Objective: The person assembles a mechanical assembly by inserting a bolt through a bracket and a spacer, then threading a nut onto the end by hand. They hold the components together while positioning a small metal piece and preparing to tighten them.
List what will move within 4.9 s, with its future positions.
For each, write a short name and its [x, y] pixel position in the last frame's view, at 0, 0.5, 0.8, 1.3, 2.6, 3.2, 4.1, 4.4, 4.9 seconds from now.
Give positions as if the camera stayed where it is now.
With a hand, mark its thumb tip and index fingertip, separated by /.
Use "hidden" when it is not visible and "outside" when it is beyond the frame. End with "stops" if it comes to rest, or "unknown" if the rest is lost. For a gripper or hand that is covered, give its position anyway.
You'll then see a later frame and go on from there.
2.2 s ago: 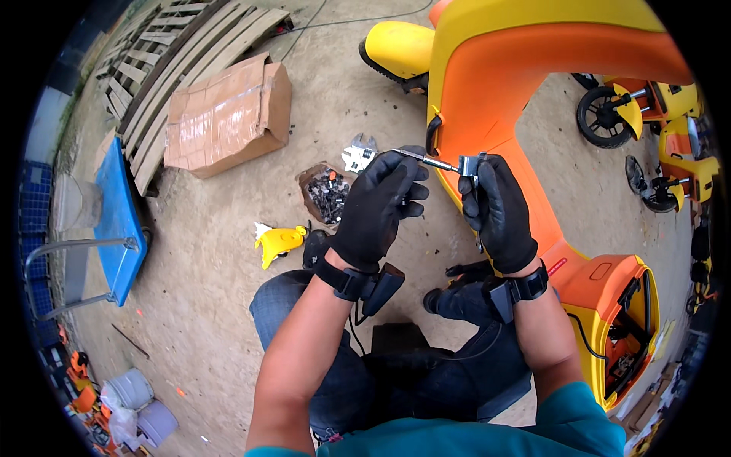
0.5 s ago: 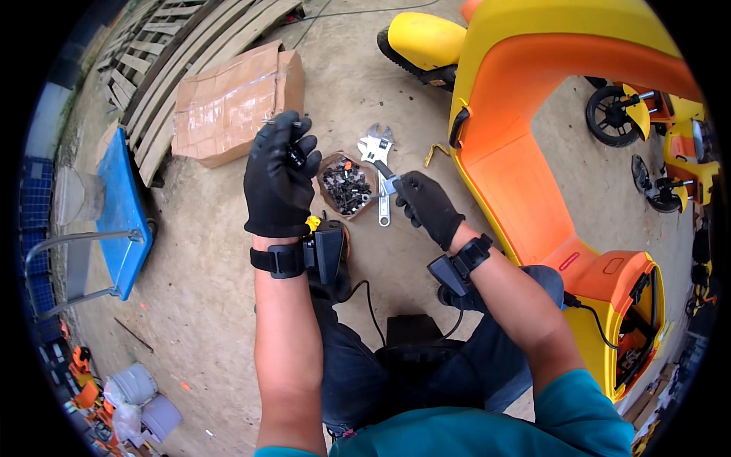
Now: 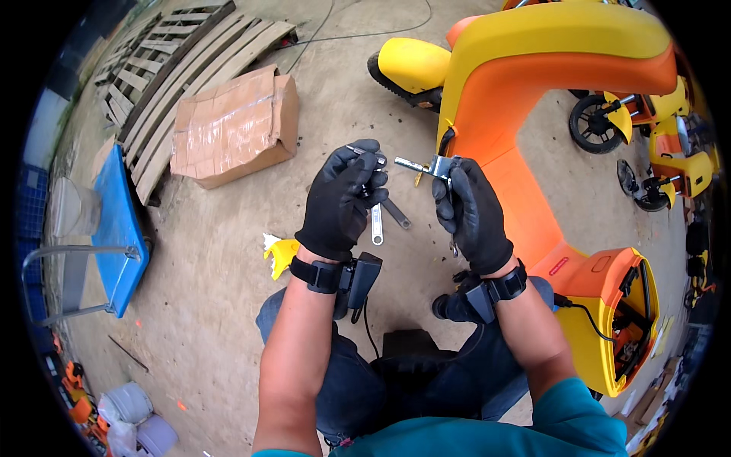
long steel bolt rod: [371, 157] [396, 160] [405, 163] [425, 165] [400, 149] [405, 151] [405, 152] [408, 154] [412, 159]
small silver metal bracket: [441, 168] [446, 170] [452, 173] [462, 169] [454, 165] [456, 169] [459, 169] [462, 173] [464, 187]
small open-end wrench: [451, 215] [458, 212] [465, 212] [471, 220] [465, 216] [466, 219] [472, 212] [472, 210] [470, 219]
left hand: [367, 159]/[373, 147] [379, 159]/[387, 149] [387, 159]/[393, 152] [409, 162]/[414, 152] [373, 143]/[381, 136] [377, 143]/[386, 136] [381, 145]/[389, 138] [385, 146]/[393, 138] [386, 149]/[397, 139]
right hand: [457, 169]/[442, 173] [462, 172]/[449, 174] [468, 172]/[455, 175] [480, 171]/[461, 174] [476, 168]/[455, 168] [475, 167]/[455, 168] [473, 172]/[457, 149] [475, 168]/[455, 151] [475, 165]/[452, 172]

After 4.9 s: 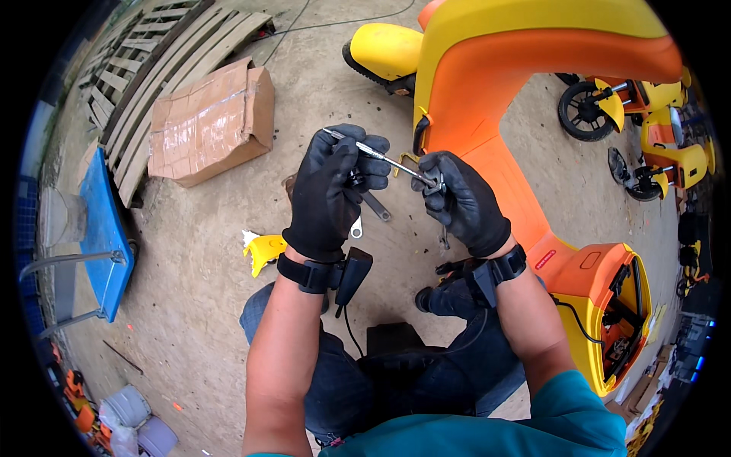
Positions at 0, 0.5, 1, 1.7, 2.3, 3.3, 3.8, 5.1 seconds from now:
long steel bolt rod: [376, 154] [381, 161] [390, 170] [397, 173] [394, 173] [371, 156] [368, 151] [383, 161]
small silver metal bracket: [435, 183] [428, 183] [423, 195] [426, 191] [422, 189] [397, 152] [401, 150] [418, 155]
small open-end wrench: [443, 217] [444, 221] [443, 225] [443, 227] hidden [460, 195] [425, 183] [425, 178]
black cylindrical spacer: [356, 178] [358, 179] [371, 183] [381, 189] hidden hidden [372, 189] [385, 200]
left hand: [346, 144]/[358, 133] [349, 145]/[363, 138] [359, 148]/[387, 144] [378, 150]/[398, 147] [412, 183]/[416, 179] [375, 159]/[390, 153] [366, 148]/[390, 148] [394, 165]/[407, 159]
right hand: [447, 158]/[423, 166] [440, 160]/[426, 183] [429, 170]/[423, 180] [434, 164]/[427, 176] [430, 169]/[427, 177] [450, 169]/[437, 173] [430, 194]/[419, 183] [429, 187]/[435, 185]

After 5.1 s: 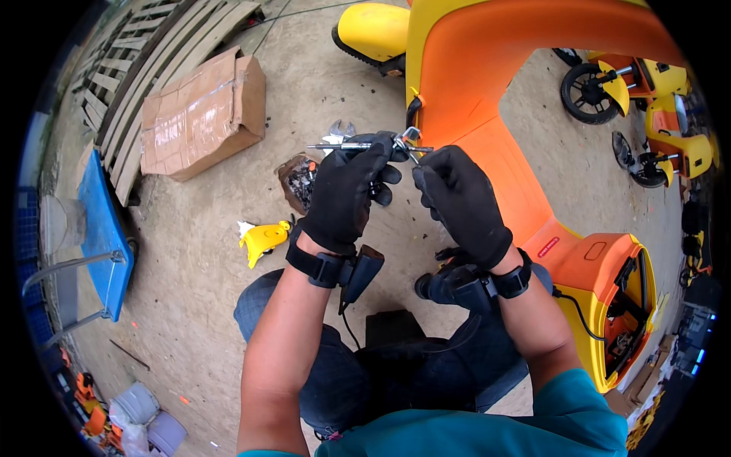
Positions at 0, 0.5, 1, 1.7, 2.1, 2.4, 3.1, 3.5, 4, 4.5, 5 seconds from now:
long steel bolt rod: [369, 146] [369, 146] [386, 157] [373, 145] [377, 147] [381, 146] [386, 147] [383, 149] [384, 153] [389, 156] [384, 147]
small silver metal bracket: [407, 139] [412, 144] [421, 166] [405, 140] [419, 146] [429, 147] [429, 150] [427, 154] [432, 156] [443, 171] [443, 157]
small open-end wrench: [416, 163] [425, 160] [450, 181] [422, 169] [433, 189] [436, 180] [453, 165] [452, 168] [456, 171] [462, 179] [461, 176]
black cylindrical spacer: [372, 189] [375, 189] [378, 198] [375, 186] [391, 191] [398, 192] [399, 193] [394, 193] [383, 186] [376, 183] [372, 177]
left hand: [381, 151]/[395, 143] [382, 148]/[399, 144] [398, 155]/[412, 164] [379, 138]/[400, 141] [400, 151]/[415, 157] [409, 150]/[422, 157] [408, 153]/[422, 150] [405, 150]/[422, 156] [390, 143]/[415, 155] [366, 122]/[405, 155] [361, 119]/[396, 141]
right hand: [421, 173]/[428, 171] [426, 173]/[432, 152] [451, 190]/[439, 170] [427, 171]/[419, 164] [449, 147]/[413, 173] [456, 145]/[418, 171] [436, 159]/[427, 133] [436, 166]/[428, 137] [435, 172]/[430, 142] [440, 181]/[428, 149] [440, 179]/[429, 157]

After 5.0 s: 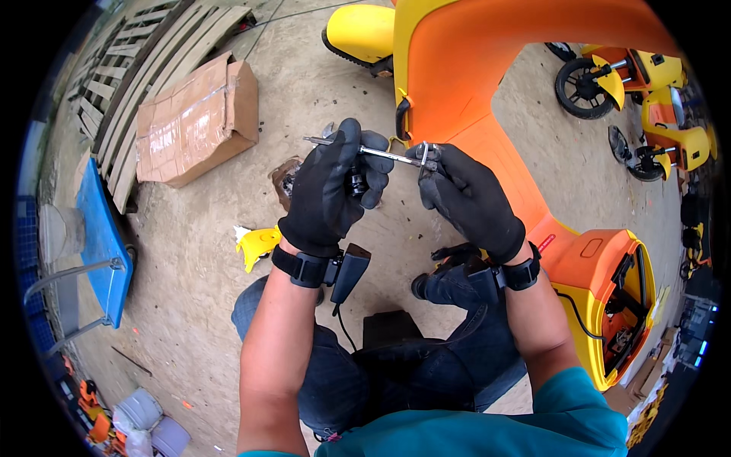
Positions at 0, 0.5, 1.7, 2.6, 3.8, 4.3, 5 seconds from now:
small silver metal bracket: [428, 159] [420, 157] [412, 169] [400, 172] [401, 188] [402, 190] [403, 197]
small open-end wrench: [448, 177] [436, 171] hidden [426, 172] [434, 192] [436, 194] [439, 200]
black cylindrical spacer: [356, 182] [354, 175] [371, 192] [363, 188] [366, 196] [365, 198] [366, 204]
left hand: [344, 125]/[380, 145] [334, 124]/[371, 138] [381, 153]/[398, 157] [379, 171]/[381, 141] [377, 198]/[391, 149] [371, 191]/[393, 146] [373, 191]/[400, 153]
right hand: [426, 181]/[415, 159] [418, 173]/[410, 168] [418, 188]/[411, 179] [429, 181]/[413, 166] [423, 199]/[417, 189] [419, 205]/[419, 188] [420, 210]/[418, 192]

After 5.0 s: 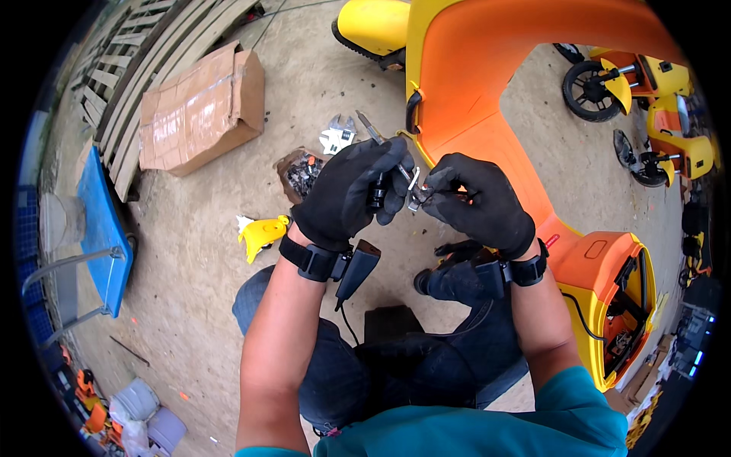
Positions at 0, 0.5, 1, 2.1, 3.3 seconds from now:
long steel bolt rod: [388, 152] [388, 153] [385, 150] [384, 147] [291, 117]
small silver metal bracket: [415, 190] [416, 190] [415, 186] [420, 172] [409, 169]
small open-end wrench: [451, 194] [451, 194] [450, 191] [447, 185] [429, 176]
black cylindrical spacer: [377, 195] [377, 195] [374, 195] [373, 190] [305, 149]
left hand: [384, 182]/[414, 144] [387, 195]/[407, 146] [386, 194]/[408, 143] [389, 148]/[408, 168] [290, 109]/[313, 108]
right hand: [431, 203]/[430, 185] [430, 205]/[432, 186] [432, 201]/[433, 184] [419, 195]/[424, 162] [410, 186]/[419, 176]

